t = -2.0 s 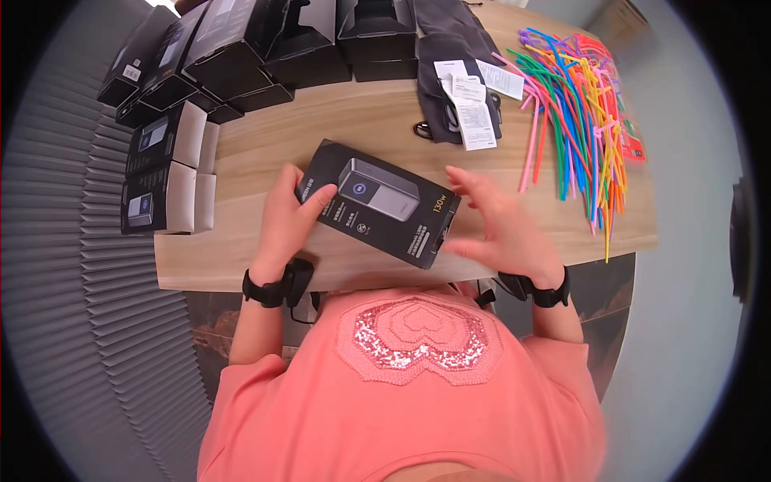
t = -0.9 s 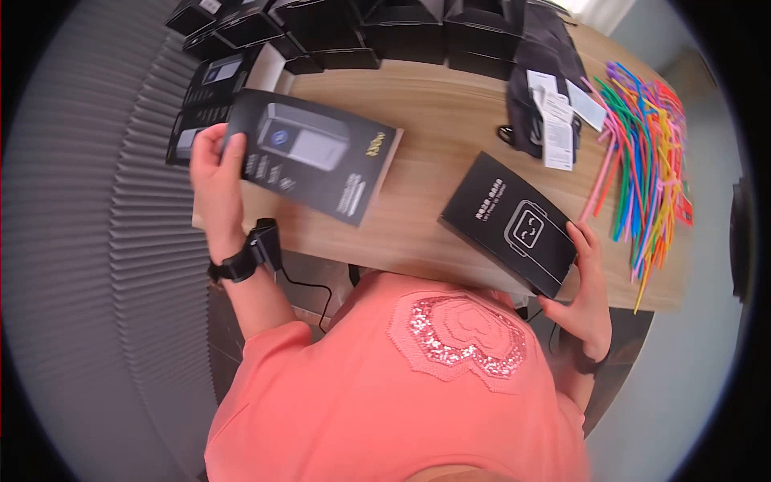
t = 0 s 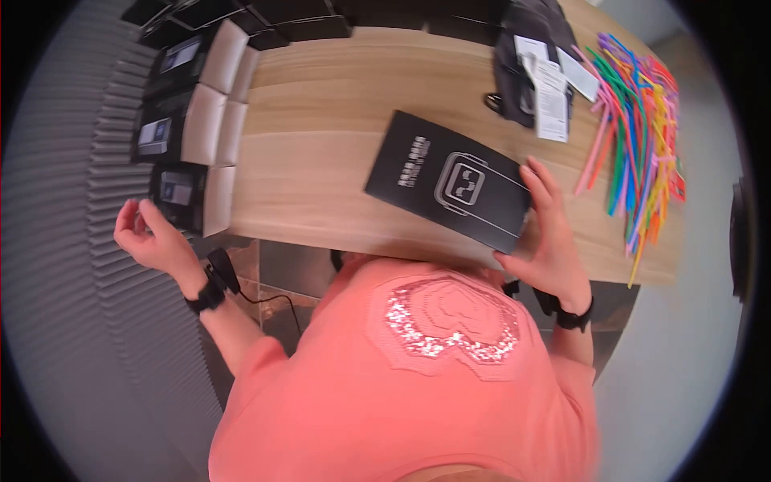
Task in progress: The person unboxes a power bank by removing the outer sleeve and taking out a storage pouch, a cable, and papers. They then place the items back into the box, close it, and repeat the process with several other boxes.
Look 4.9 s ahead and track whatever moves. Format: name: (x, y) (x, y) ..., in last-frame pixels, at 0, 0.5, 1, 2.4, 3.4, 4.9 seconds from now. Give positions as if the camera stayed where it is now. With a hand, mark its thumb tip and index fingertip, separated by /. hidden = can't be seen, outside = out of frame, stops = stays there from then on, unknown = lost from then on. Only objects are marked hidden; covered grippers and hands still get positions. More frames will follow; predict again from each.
gray fabric pouch: hidden hidden hidden hidden (457, 200) (514, 53)
folded white paper leaflet: hidden hidden hidden hidden (416, 161) (414, 141)
left hand: (144, 201)/(130, 203) (436, 221)/(453, 116) (291, 112)/(320, 90) (375, 157)/(374, 132) stops
right hand: (504, 251)/(522, 169) (499, 253)/(540, 160) (509, 232)/(498, 191) (459, 194)/(415, 159) (462, 190)/(443, 174) (444, 187)/(426, 172)

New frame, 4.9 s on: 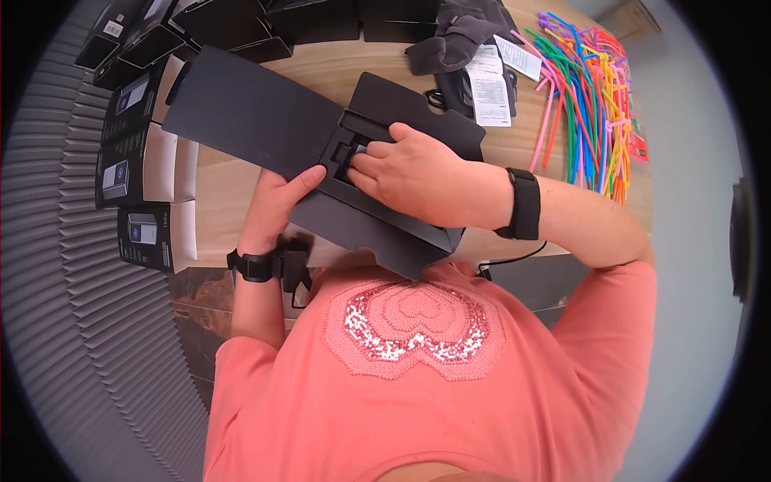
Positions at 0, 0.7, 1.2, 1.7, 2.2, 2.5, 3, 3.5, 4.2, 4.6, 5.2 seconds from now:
black inner box with robot logo: (393, 187) (395, 182) (389, 183) (390, 185) (394, 184) (398, 194) (421, 146) outside outside stops
folded white paper leaflet: (360, 149) (493, 52) (488, 73) stops
left hand: (318, 169)/(315, 145) (318, 169)/(315, 146) (319, 169)/(318, 151) (317, 170)/(316, 148) (318, 169)/(316, 147) (324, 181)/(320, 153) (279, 142)/(283, 72) (356, 14)/outside (359, 17)/outside (360, 18)/outside outside
right hand: (395, 189)/(374, 178) (500, 51)/(501, 28) (416, 205)/(399, 197) (406, 168)/(404, 162) (510, 138)/(514, 112) (468, 177)/(486, 183) (519, 177)/(525, 193) outside (553, 14)/(546, 20) (557, 19)/(560, 26) (496, 138)/(484, 115)

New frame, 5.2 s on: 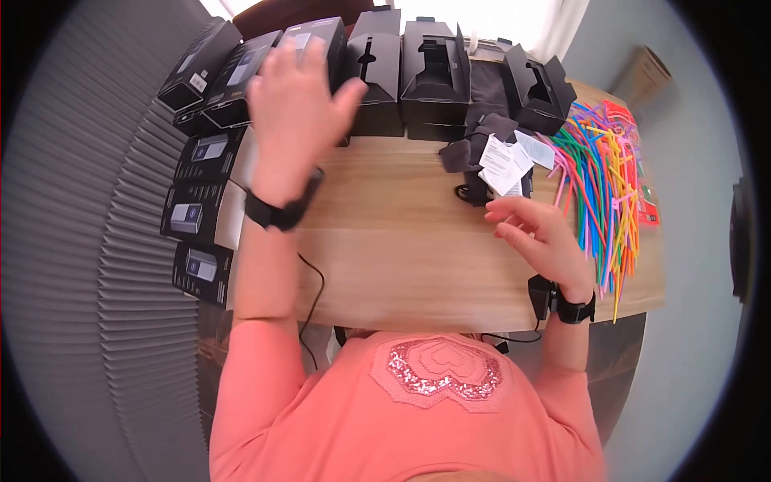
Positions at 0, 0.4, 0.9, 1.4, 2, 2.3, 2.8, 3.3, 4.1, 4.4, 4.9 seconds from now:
black printed power bank sleeve: (199, 66) (204, 60) (197, 60) (364, 225) (385, 237) (363, 244) (164, 268) (193, 271) stops
black inner box with robot logo: hidden hidden hidden hidden (445, 258) (464, 263) (466, 277) (446, 269) (444, 274) (455, 269) (423, 268)
left hand: (353, 83)/(315, 39) (194, 65)/(155, 70) (194, 93)/(155, 78) (373, 315)/(356, 259) (356, 216)/(337, 212) (331, 220)/(331, 223) (110, 273)/(112, 264) (154, 250)/(158, 250) (421, 305)/(450, 229) (430, 300)/(438, 212) (337, 223)/(351, 211)
right hand: (502, 228)/(494, 210) (510, 243)/(504, 222) (483, 253)/(474, 221) (401, 274)/(399, 240) (442, 288)/(452, 220) (481, 309)/(491, 240) (517, 324)/(518, 258) (498, 314)/(491, 250) (478, 321)/(502, 241) (475, 325)/(506, 243) (467, 293)/(463, 245)

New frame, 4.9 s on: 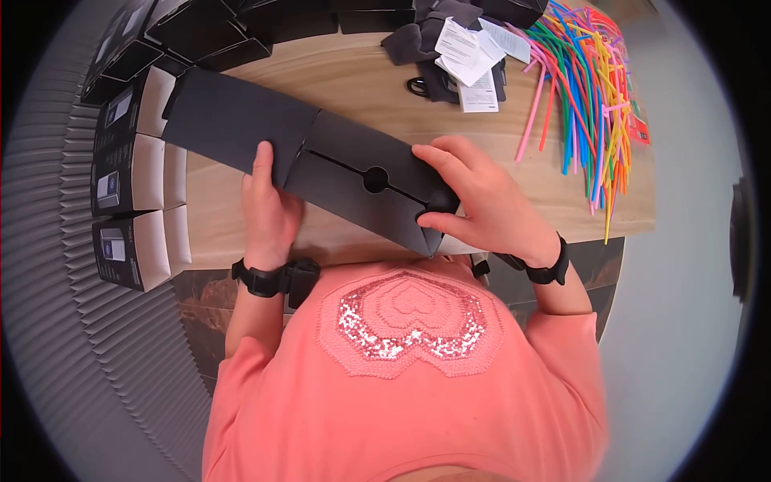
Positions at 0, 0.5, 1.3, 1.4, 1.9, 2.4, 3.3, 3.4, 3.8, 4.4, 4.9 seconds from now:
black inner box with robot logo: (371, 183) (372, 179) (377, 194) (376, 195) (378, 191) (373, 192) (374, 194) (373, 193) (373, 192) (376, 190) (349, 179)
gray fabric pouch: hidden (366, 168) (344, 172) (345, 171) (496, 65) (486, 59) stops
long white paper leaflet: hidden hidden hidden hidden (375, 192) (349, 179) (354, 169) (360, 165) (392, 144) (444, 56) (444, 56)
left hand: (257, 146)/(275, 128) (275, 143)/(280, 126) (299, 181)/(297, 156) (298, 178)/(299, 153) (297, 180)/(300, 155) (298, 179)/(299, 155) (299, 181)/(300, 159) (298, 179)/(299, 157) (298, 180)/(300, 159) (298, 180)/(298, 155) (238, 159)/(235, 139)
right hand: (433, 211)/(421, 149) (452, 135)/(436, 92) (391, 206)/(356, 186) (386, 205)/(359, 191) (497, 60)/(485, 35) (410, 213)/(370, 187) (391, 208)/(360, 185) (391, 208)/(369, 190) (419, 128)/(386, 105) (483, 165)/(475, 113) (427, 186)/(418, 165)

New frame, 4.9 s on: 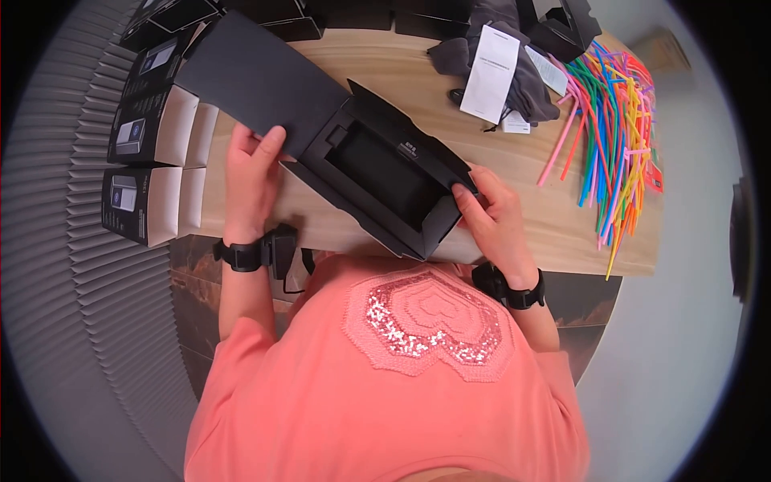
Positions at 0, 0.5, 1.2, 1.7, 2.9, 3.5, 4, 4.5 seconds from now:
black inner box with robot logo: (383, 171) (374, 172) (387, 177) (484, 206) outside outside outside outside
left hand: (276, 129)/(275, 110) (271, 143)/(273, 108) (269, 145)/(280, 107) (407, 255)/(439, 141) unknown
right hand: (455, 192)/(450, 171) (452, 191)/(445, 158) (459, 188)/(452, 173) (561, 211)/(559, 188) (591, 21)/(572, 33) (559, 16)/(546, 27) (558, 21)/(560, 28) (554, 18)/(555, 16)

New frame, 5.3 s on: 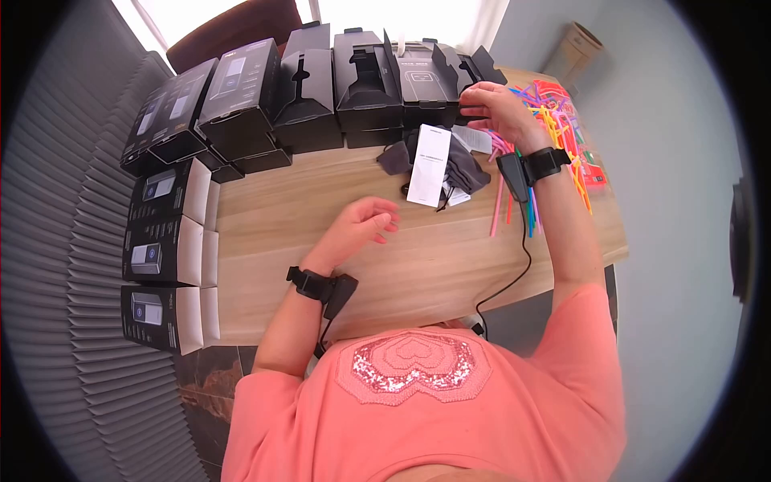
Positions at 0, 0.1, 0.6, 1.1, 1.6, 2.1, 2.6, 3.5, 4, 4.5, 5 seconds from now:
black printed power bank sleeve: (239, 94) (239, 94) (239, 94) (239, 94) (239, 94) (244, 83) (244, 86) (339, 266) (327, 276) (136, 259) (140, 191)
left hand: (389, 218)/(396, 211) (383, 211)/(390, 204) (381, 209)/(389, 203) (381, 210)/(389, 205) (380, 208)/(388, 204) (260, 101)/(217, 83) (256, 122)/(213, 99) (306, 244)/(273, 247) (278, 252)/(262, 271) (69, 243)/(78, 244) (97, 192)/(102, 198)
right hand: (464, 92)/(462, 96) (465, 90)/(462, 94) (472, 43)/(463, 47) (416, 66)/(419, 62) (420, 128)/(429, 108) (452, 151)/(450, 125) (449, 211)/(442, 177) (428, 300)/(403, 234) (446, 304)/(432, 232) (487, 311)/(471, 241) (480, 308)/(467, 238)

